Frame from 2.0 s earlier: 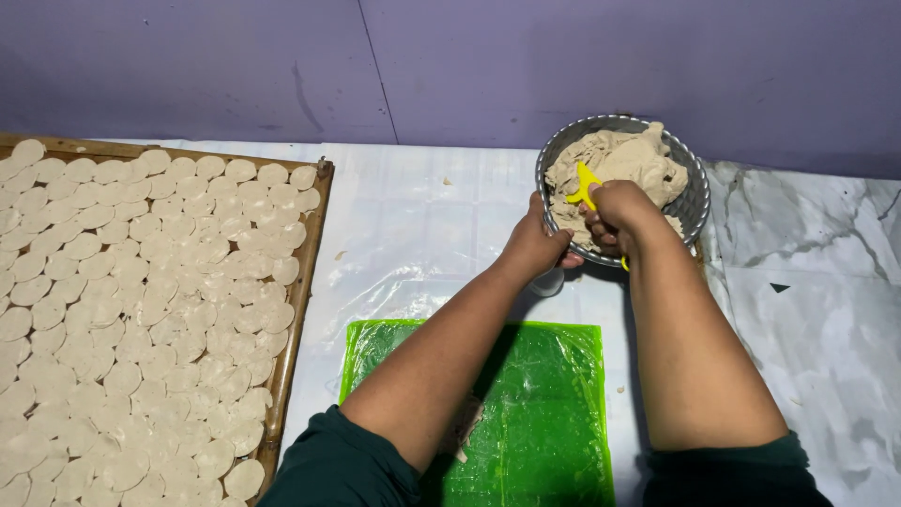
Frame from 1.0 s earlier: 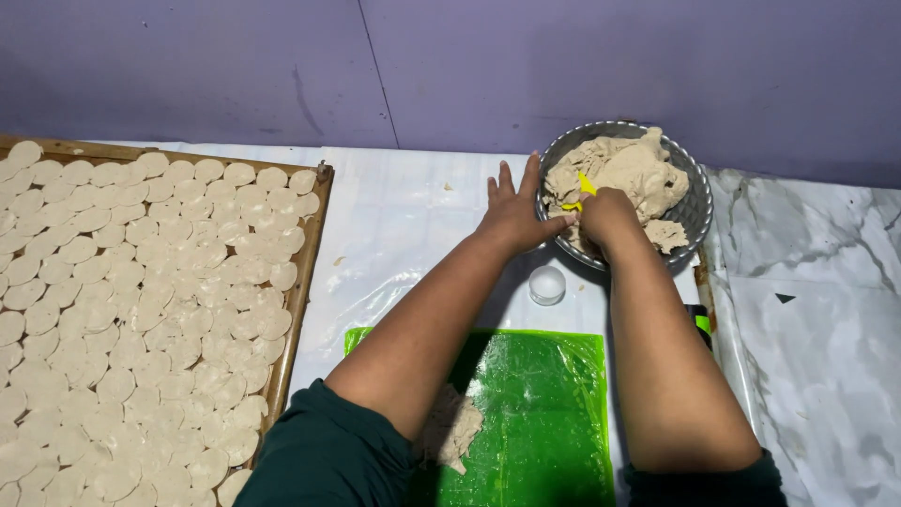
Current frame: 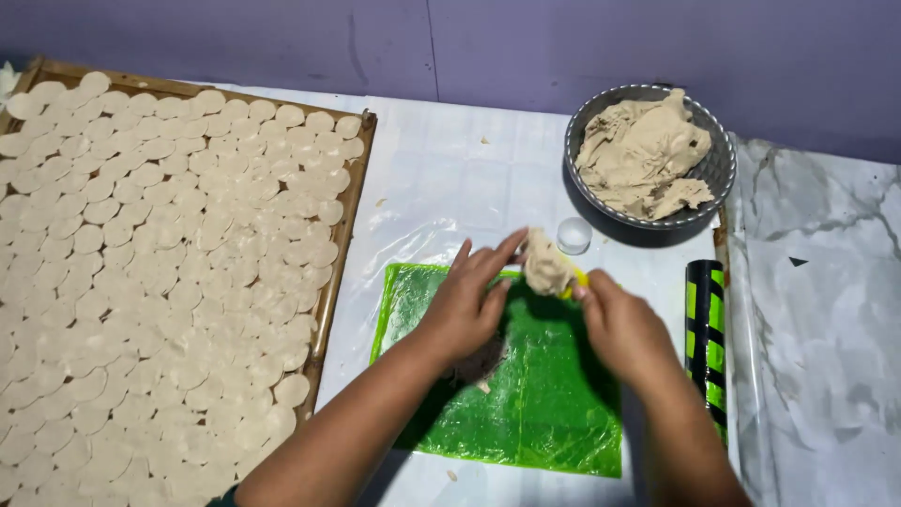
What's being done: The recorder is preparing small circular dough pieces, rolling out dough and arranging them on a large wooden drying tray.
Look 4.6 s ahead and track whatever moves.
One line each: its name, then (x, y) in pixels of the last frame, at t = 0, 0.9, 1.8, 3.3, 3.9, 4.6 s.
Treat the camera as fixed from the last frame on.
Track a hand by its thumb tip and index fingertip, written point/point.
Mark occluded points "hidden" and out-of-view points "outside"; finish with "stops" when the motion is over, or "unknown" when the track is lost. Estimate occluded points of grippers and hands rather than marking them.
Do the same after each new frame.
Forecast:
yellow plastic spatula: (574, 282) (493, 371) hidden outside stops
green and black striped rolling pin: (705, 352) (705, 352) (538, 348) (476, 376) (481, 365) (481, 338)
beige dough sheet: (479, 365) (473, 350) (446, 383) (462, 366) (463, 361) (464, 370)
left hand: (502, 287)/(522, 227) (427, 393)/(465, 336) (363, 365)/(354, 322) (415, 393)/(407, 350) (422, 352)/(414, 316) (416, 290)/(404, 243)
right hand: (579, 289)/(585, 287) (526, 413)/(498, 353) (567, 451)/(574, 387) (492, 400)/(524, 353) (498, 364)/(527, 328) (491, 288)/(509, 246)

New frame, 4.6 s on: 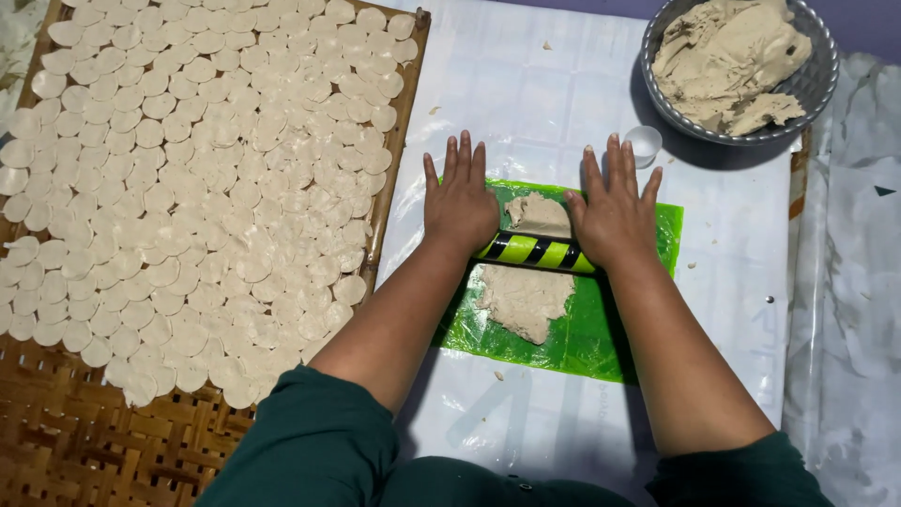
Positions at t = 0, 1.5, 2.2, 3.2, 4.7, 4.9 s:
green and black striped rolling pin: (536, 252) (534, 266) (531, 306) (518, 389) (533, 269) (530, 291)
beige dough sheet: (531, 276) (527, 289) (531, 282) (529, 322) (524, 293) (527, 306)
left hand: (486, 193)/(475, 142) (490, 209)/(477, 165) (485, 254)/(470, 213) (464, 390)/(462, 345) (498, 233)/(484, 182) (499, 317)/(489, 271)
right hand: (566, 193)/(589, 149) (567, 207)/(599, 166) (581, 257)/(611, 218) (569, 398)/(596, 357) (566, 251)/(587, 207) (572, 237)/(583, 212)

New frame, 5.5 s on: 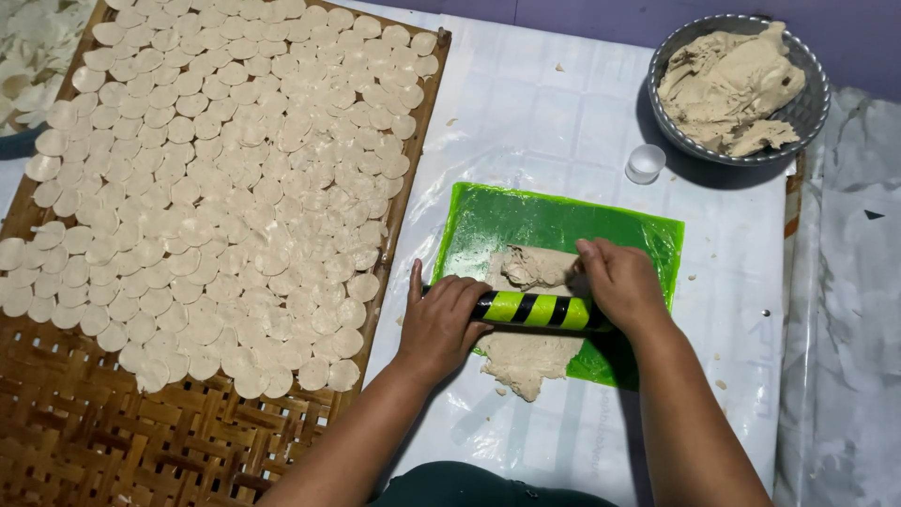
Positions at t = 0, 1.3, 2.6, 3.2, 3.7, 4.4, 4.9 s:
green and black striped rolling pin: (536, 310) (538, 260) (539, 242) (527, 277) (540, 292) (527, 328) (514, 366)
beige dough sheet: (532, 327) (530, 302) (530, 292) (529, 300) (532, 308) (532, 297) (529, 316)
left hand: (489, 327)/(484, 286) (507, 255)/(499, 214) (508, 212)/(503, 185) (490, 267)/(486, 233) (511, 201)/(487, 163) (480, 287)/(477, 247) (472, 367)/(470, 323)
right hand: (581, 242)/(581, 263) (581, 243)/(605, 215) (575, 209)/(589, 178) (562, 273)/(586, 237) (586, 219)/(615, 190) (569, 288)/(577, 260) (559, 358)/(582, 322)

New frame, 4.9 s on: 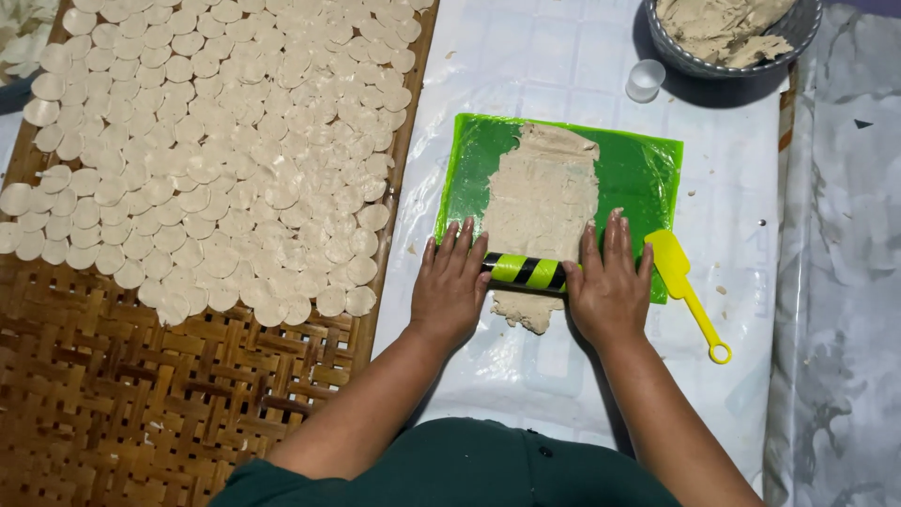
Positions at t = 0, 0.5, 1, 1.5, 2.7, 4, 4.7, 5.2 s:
green and black striped rolling pin: (525, 272) (521, 300) (529, 233) (538, 170) (538, 153) (547, 132) (536, 158) (538, 144)
left hand: (485, 274)/(482, 233) (454, 297)/(470, 269) (493, 212)/(484, 174) (503, 116)/(485, 80) (502, 101)/(490, 66) (523, 77)/(510, 53) (510, 162)/(494, 117) (514, 132)/(497, 93)
right hand: (568, 262)/(590, 227) (580, 328)/(582, 289) (565, 235)/(602, 197) (578, 112)/(595, 82) (570, 89)/(592, 60) (579, 87)/(600, 63) (561, 173)/(591, 126) (558, 144)/(590, 107)

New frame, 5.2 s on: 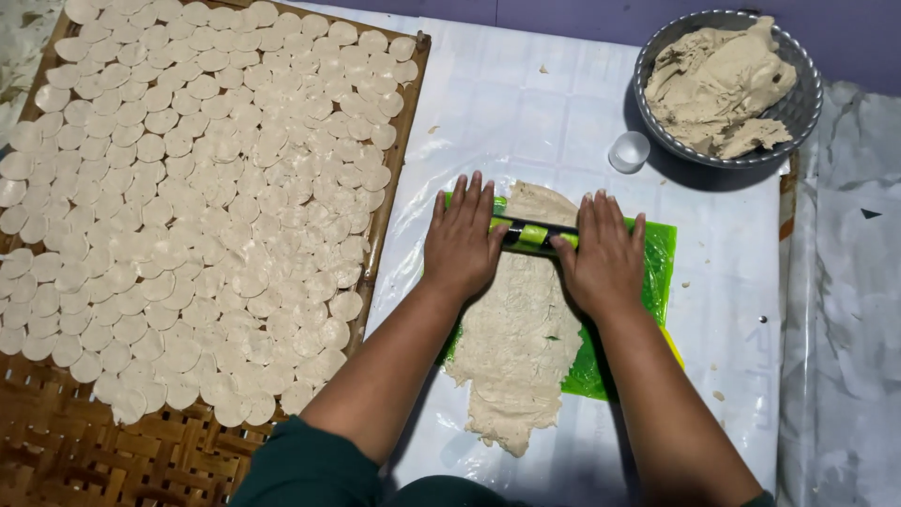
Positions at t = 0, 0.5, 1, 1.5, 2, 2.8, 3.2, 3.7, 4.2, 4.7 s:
yellow plastic spatula: (674, 351) (674, 351) (674, 351) (674, 351) (674, 351) (674, 351) (674, 351) (674, 351) (670, 362) (474, 359)
green and black striped rolling pin: (532, 235) (539, 197) (538, 160) (515, 321) (506, 357) (505, 384) (492, 422) (759, 312) (753, 330) (753, 330)
beige dough sheet: (518, 315) (523, 308) (520, 313) (520, 313) (519, 317) (523, 320) (524, 295) stops
left hand: (506, 223)/(489, 180) (511, 145)/(500, 104) (468, 151)/(446, 102) (476, 236)/(451, 184) (465, 333)/(461, 286) (463, 383)/(457, 336) (457, 467)/(431, 416) (529, 498)/(520, 443) outside/(523, 466) (524, 506)/(515, 474)
right hand: (555, 236)/(589, 197) (567, 145)/(587, 131) (582, 204)/(592, 170) (553, 296)/(567, 267) (538, 358)/(563, 319) (532, 406)/(566, 358) (549, 493)/(564, 452) (757, 397)/(798, 392) (674, 418)/(696, 412) (496, 421)/(496, 413)

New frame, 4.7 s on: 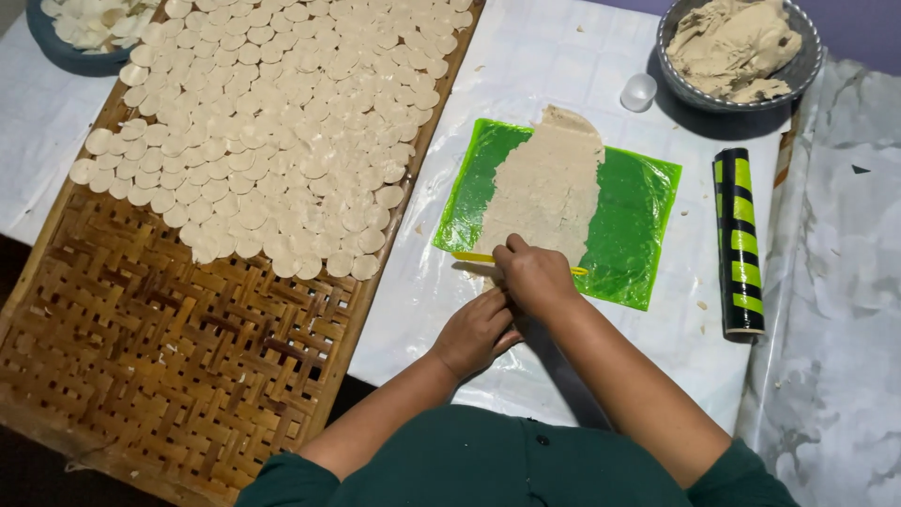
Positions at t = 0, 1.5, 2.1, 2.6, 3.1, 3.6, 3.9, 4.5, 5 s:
yellow plastic spatula: (490, 259) (669, 348) (824, 311) stops
green and black striped rolling pin: (738, 244) (738, 244) (738, 244) (728, 223) (582, 239) (595, 211) (582, 228) (581, 243) (572, 265)
left hand: (522, 337)/(517, 310) (584, 226)/(576, 212) (594, 235)/(603, 215) (559, 192)/(563, 171) (553, 219)/(559, 187) (565, 159)/(562, 129) (551, 192)/(552, 163) (558, 209)/(547, 195) (543, 225)/(546, 193)
right hand: (506, 271)/(507, 264) (676, 351)/(683, 350) (823, 317)/(830, 317) (705, 266)/(749, 248) (608, 273)/(619, 229) (638, 167)/(659, 143) (620, 208)/(644, 182) (618, 247)/(637, 217) (619, 255)/(639, 228)

